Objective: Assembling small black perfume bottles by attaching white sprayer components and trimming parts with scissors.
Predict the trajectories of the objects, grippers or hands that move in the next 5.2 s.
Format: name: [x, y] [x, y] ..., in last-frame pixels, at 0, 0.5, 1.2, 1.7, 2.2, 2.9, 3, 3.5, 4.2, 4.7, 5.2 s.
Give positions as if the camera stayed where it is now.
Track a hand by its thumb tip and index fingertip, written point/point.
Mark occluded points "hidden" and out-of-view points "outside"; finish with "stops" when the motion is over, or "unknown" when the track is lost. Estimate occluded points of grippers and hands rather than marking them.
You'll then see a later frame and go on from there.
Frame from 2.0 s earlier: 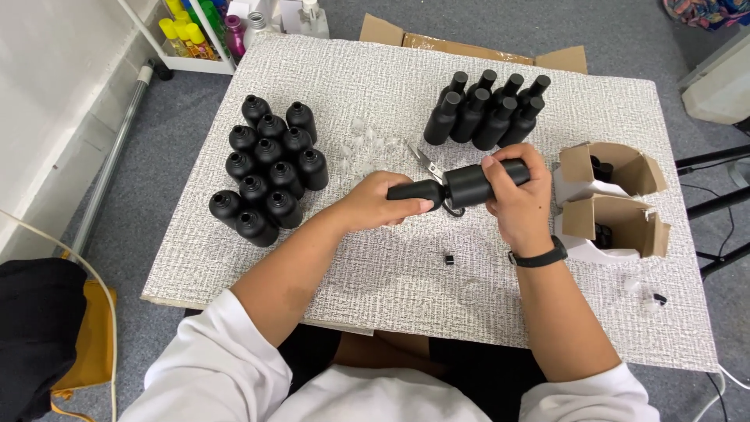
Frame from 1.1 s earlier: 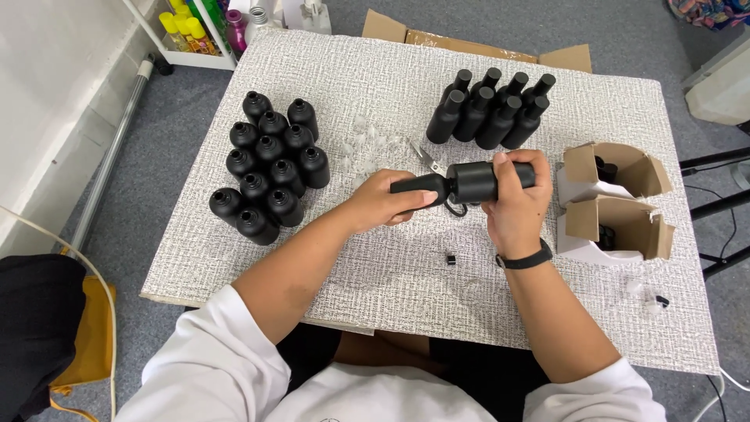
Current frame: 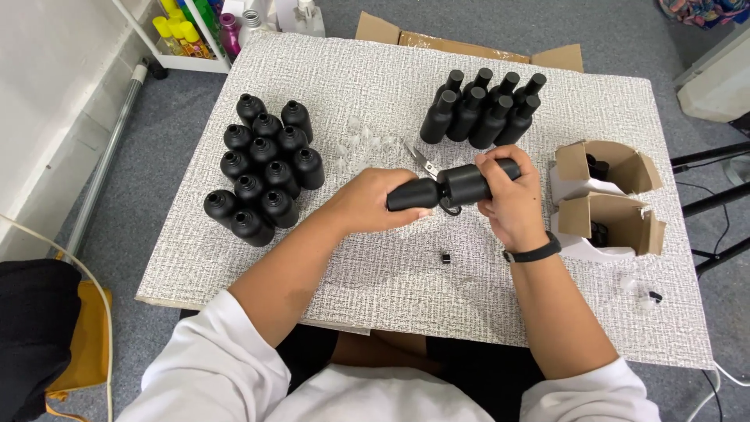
small black perfume bottle: [412, 196] [402, 184] [393, 183] [388, 180] [392, 182] [392, 177] [392, 177] [391, 191] [394, 183] [393, 179] [396, 176]
black cylindrical pressing tool: [477, 181] [474, 179] [462, 190] [452, 191] [453, 191] [452, 187] [451, 187] [461, 189] [461, 187] [462, 182] [469, 180]
left hand: [422, 211]/[421, 192] [413, 189]/[412, 186] [409, 188]/[405, 184] [402, 185]/[397, 180] [404, 187]/[399, 183] [405, 178]/[399, 176] [405, 177]/[400, 175] [406, 187]/[404, 198] [409, 179]/[407, 183] [413, 188]/[410, 171] [410, 200]/[415, 158]
right hand: [479, 154]/[483, 162] [486, 155]/[489, 159] [438, 199]/[457, 168] [439, 193]/[452, 180] [445, 187]/[455, 181] [444, 176]/[450, 177] [445, 175]/[451, 176] [439, 192]/[464, 170] [450, 179]/[467, 170] [451, 172]/[462, 166] [463, 169]/[474, 159]

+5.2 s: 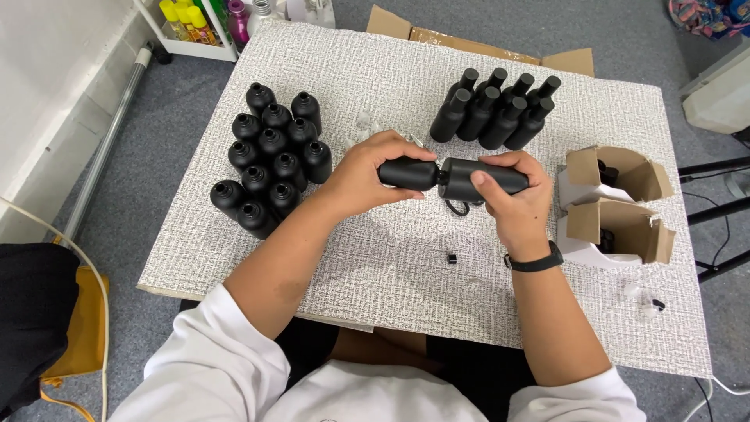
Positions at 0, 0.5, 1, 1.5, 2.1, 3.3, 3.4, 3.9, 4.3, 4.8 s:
small black perfume bottle: [409, 173] [411, 183] [407, 182] [409, 180] [409, 174] [425, 182] [424, 185] [426, 184] [434, 172] [454, 167]
black cylindrical pressing tool: [483, 181] [484, 188] [476, 189] [474, 186] [481, 178] [535, 170] stops
left hand: [421, 198]/[429, 157] [421, 189]/[421, 183] [420, 184]/[418, 178] [421, 180]/[418, 176] [420, 170]/[421, 170] [434, 211]/[435, 164] [434, 212]/[435, 164] [441, 206]/[438, 180] [435, 175]/[443, 159] [434, 171]/[434, 143]
right hand: [477, 169]/[487, 160] [470, 179]/[491, 170] [471, 173]/[480, 174] [471, 166]/[479, 174] [474, 166]/[495, 156] [477, 176]/[476, 158] [450, 191]/[457, 166] [454, 182]/[458, 160] [441, 188]/[431, 165] [455, 184]/[464, 156]

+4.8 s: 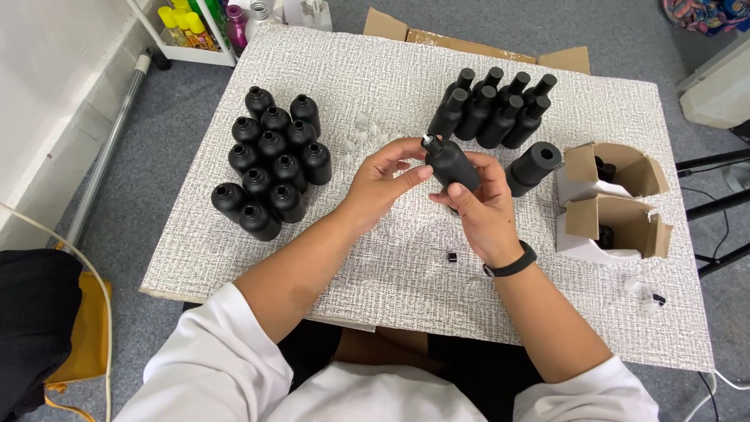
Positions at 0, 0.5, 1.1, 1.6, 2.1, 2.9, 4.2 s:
small black perfume bottle: [452, 166] [453, 165] [451, 163] [450, 163] [450, 160] [445, 163] [429, 175]
left hand: [432, 170]/[432, 143] [424, 164]/[425, 142] [422, 163]/[424, 138] [421, 163]/[420, 138] [419, 159]/[419, 134] stops
right hand: [453, 183]/[461, 155] [455, 181]/[469, 145] [469, 174]/[471, 145] [468, 173]/[471, 144] [457, 181]/[474, 141] [456, 183]/[467, 149] [431, 203]/[443, 165]

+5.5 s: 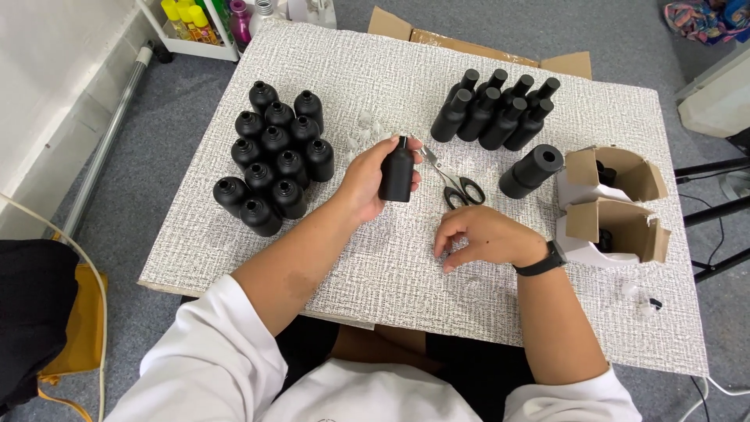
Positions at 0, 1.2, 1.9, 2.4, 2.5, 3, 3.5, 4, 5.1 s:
small black perfume bottle: [397, 172] [410, 191] [428, 187] [427, 187] [426, 188] [426, 189] [423, 195] [420, 215] [419, 218]
small black spray nozzle: hidden [472, 168] [468, 173] [467, 174] [467, 174] [466, 176] [462, 190] [455, 218] [451, 225]
left hand: [397, 138]/[418, 144] [424, 170]/[432, 164] [435, 201]/[448, 167] [434, 198]/[449, 170] [434, 198]/[448, 171] [435, 196]/[450, 174] [435, 201]/[448, 184] [431, 221]/[446, 211] [427, 226]/[438, 218]
right hand: [439, 275]/[438, 254] [483, 171]/[471, 156] [480, 173]/[473, 161] [480, 174]/[473, 164] [479, 174]/[472, 165] [475, 175]/[470, 167] [463, 191]/[465, 179] [452, 225]/[458, 210] [449, 232]/[455, 217]

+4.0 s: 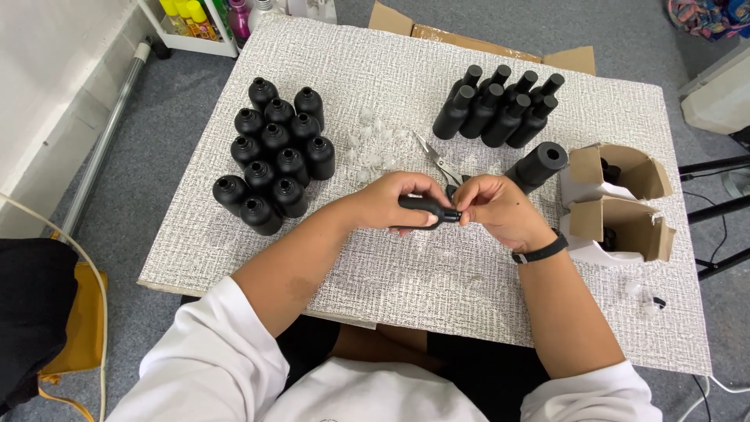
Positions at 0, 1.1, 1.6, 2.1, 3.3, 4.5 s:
small black perfume bottle: [422, 212] [421, 216] [422, 198] [429, 178] [441, 174] [440, 178]
small black spray nozzle: [457, 216] [453, 223] [462, 192] [446, 144] [426, 139] [433, 138]
left hand: [433, 218]/[447, 209] [429, 224]/[440, 215] [436, 199]/[446, 182] [439, 187]/[437, 144] [427, 155]/[426, 142] [430, 155]/[432, 142]
right hand: [454, 222]/[460, 207] [451, 229]/[457, 214] [467, 192]/[464, 185] [448, 181]/[446, 159] [436, 192]/[450, 168] [456, 176]/[433, 174]

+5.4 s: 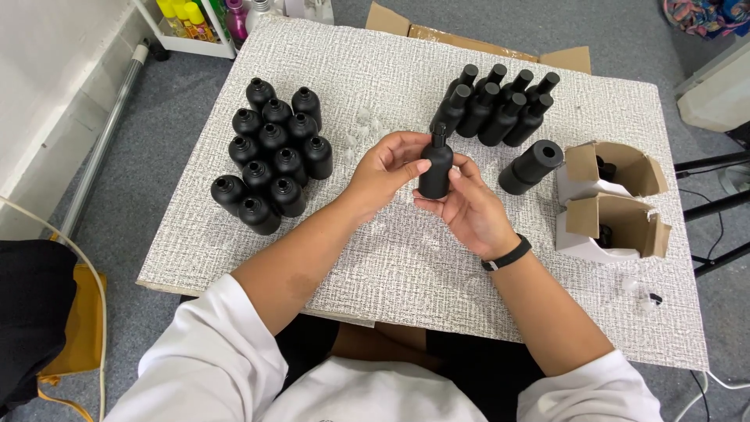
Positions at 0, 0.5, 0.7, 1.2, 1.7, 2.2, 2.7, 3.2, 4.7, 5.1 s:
small black perfume bottle: [436, 168] [439, 168] [436, 166] [435, 164] [437, 163] [435, 161] [430, 160] [424, 165] [441, 195] [440, 192]
small black spray nozzle: [441, 127] [441, 126] [439, 123] [433, 121] [431, 121] [430, 120] [423, 117] [421, 122] [457, 177] [455, 168]
left hand: [430, 166]/[429, 137] [433, 165]/[430, 136] [429, 162]/[427, 135] [428, 157]/[425, 135] [426, 155]/[421, 136] [428, 155]/[422, 134] [422, 152]/[420, 135] [422, 155]/[420, 136] [445, 207]/[446, 175] [446, 200]/[446, 173]
right hand: [455, 173]/[443, 160] [448, 176]/[438, 162] [453, 175]/[435, 160] [447, 181]/[438, 158] [444, 180]/[440, 149] [436, 187]/[449, 149] [427, 189]/[446, 150] [429, 193]/[442, 156] [560, 156]/[590, 171] [603, 138]/[611, 151]

